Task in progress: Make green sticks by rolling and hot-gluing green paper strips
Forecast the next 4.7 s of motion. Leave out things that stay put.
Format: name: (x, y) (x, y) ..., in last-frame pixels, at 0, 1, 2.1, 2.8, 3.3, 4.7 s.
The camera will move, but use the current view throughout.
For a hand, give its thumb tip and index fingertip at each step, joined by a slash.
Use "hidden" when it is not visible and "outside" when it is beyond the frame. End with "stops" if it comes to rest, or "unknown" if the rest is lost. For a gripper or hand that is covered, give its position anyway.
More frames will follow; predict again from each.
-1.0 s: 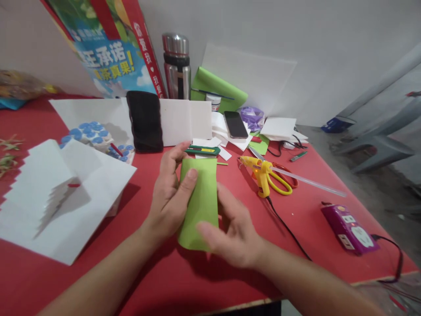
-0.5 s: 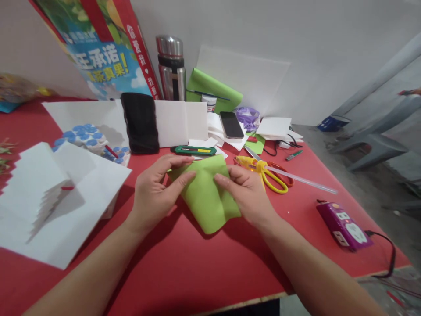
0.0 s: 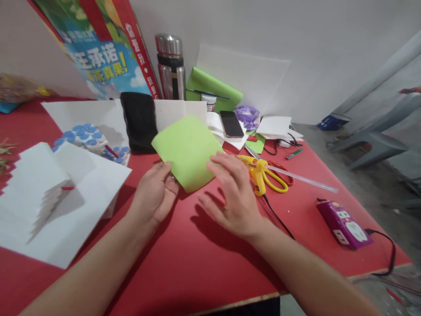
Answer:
green paper sheet: (187, 153) (195, 165) (201, 179) stops
left hand: (176, 162)/(178, 156) (190, 190)/(199, 187) (181, 183)/(176, 194) (182, 185)/(178, 193) (179, 186)/(182, 183) (177, 184)/(181, 183)
right hand: (203, 195)/(204, 161) (207, 194)/(195, 195) (226, 181)/(221, 185) (223, 188)/(221, 192) (222, 186)/(218, 188) (224, 184)/(219, 186)

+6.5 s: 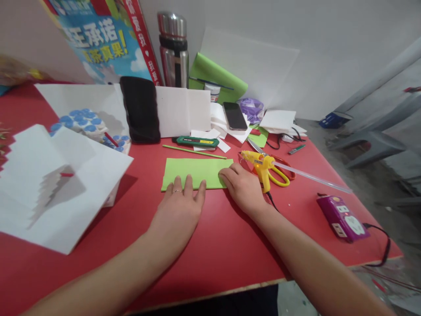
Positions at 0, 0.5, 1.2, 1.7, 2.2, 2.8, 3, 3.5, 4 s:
left hand: (187, 199)/(201, 184) (187, 200)/(202, 183) (189, 200)/(208, 184) (188, 200)/(207, 184) (189, 200)/(206, 184) (191, 203)/(204, 185) (188, 203)/(202, 184) (155, 210)/(173, 189) (201, 204)/(205, 181)
right hand: (223, 174)/(220, 176) (223, 174)/(221, 177) (231, 172)/(226, 168) (233, 173)/(226, 172) (235, 176)/(225, 169) (199, 222)/(207, 185) (202, 224)/(211, 186) (209, 223)/(217, 186) (218, 202)/(213, 183)

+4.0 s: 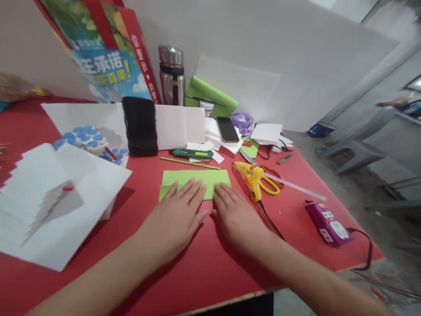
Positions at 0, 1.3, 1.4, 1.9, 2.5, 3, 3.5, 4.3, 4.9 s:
left hand: (197, 215)/(201, 191) (195, 198)/(190, 202) (196, 198)/(191, 200) (192, 193)/(191, 199) (191, 194)/(190, 199) (193, 196)/(192, 202) (193, 196)/(190, 202) (186, 195)/(184, 204) (179, 196)/(179, 206)
right hand: (214, 212)/(209, 193) (209, 193)/(208, 195) (209, 193)/(207, 195) (205, 195)/(203, 197) (201, 195)/(201, 196) (203, 197)/(202, 199) (198, 197)/(203, 201) stops

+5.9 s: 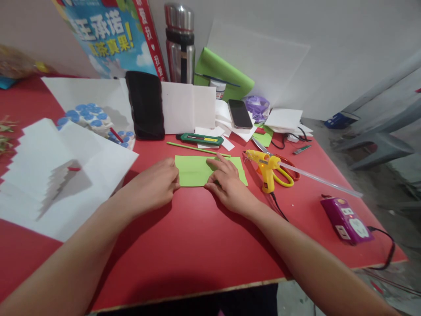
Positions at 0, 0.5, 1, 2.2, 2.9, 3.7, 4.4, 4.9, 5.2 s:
left hand: (180, 181)/(174, 189) (178, 181)/(171, 188) (187, 181)/(172, 188) (174, 181)/(166, 185) (190, 184)/(198, 190) (196, 182)/(202, 188) (207, 182)/(203, 187) (205, 185)/(200, 191) (208, 185)/(201, 190)
right hand: (207, 184)/(210, 187) (203, 184)/(211, 187) (200, 184)/(209, 187) (197, 184)/(210, 187) (198, 183)/(210, 188) (201, 183)/(210, 187) (217, 183)/(218, 186) (212, 187)/(215, 190) (212, 187)/(217, 189)

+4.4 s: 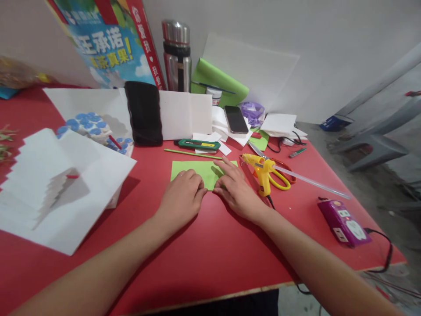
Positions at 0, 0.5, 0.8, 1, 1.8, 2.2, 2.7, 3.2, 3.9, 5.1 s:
left hand: (205, 187)/(201, 193) (203, 191)/(198, 197) (206, 190)/(199, 196) (205, 190)/(198, 196) (204, 190)/(203, 191) (204, 195)/(208, 197) (205, 197)/(209, 196) (201, 197)/(208, 195) (202, 197)/(210, 194) (206, 198)/(215, 192)
right hand: (214, 188)/(216, 191) (210, 192)/(213, 196) (210, 192)/(215, 195) (213, 192)/(217, 195) (216, 191)/(220, 194) (216, 190)/(221, 194) (224, 191)/(226, 194) (218, 190)/(220, 193) (226, 189)/(229, 193) (237, 187)/(238, 191)

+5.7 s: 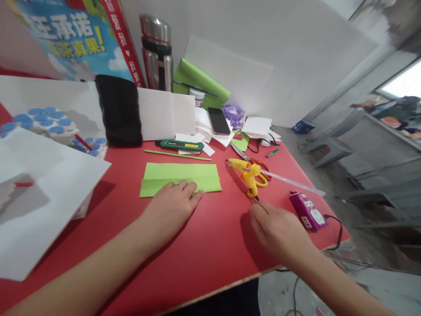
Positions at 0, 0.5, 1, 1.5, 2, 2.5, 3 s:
yellow hot glue gun: (248, 173) (247, 173) (247, 173) (256, 166) (260, 166) stops
yellow-handled scissors: (256, 175) (256, 164) (270, 165) stops
red-handled scissors: (262, 168) (262, 163) (271, 159) stops
left hand: (186, 200)/(198, 194) (184, 200)/(199, 194) (187, 202)/(200, 195) (183, 202)/(199, 196) (182, 201)/(200, 197) (180, 196)/(199, 196) (177, 192)/(198, 196)
right hand: (255, 213)/(255, 221) (256, 175)/(257, 175) (272, 177)/(270, 178) (253, 179)/(260, 184) (242, 204)/(234, 200) (208, 192)/(209, 197) (210, 191)/(211, 194)

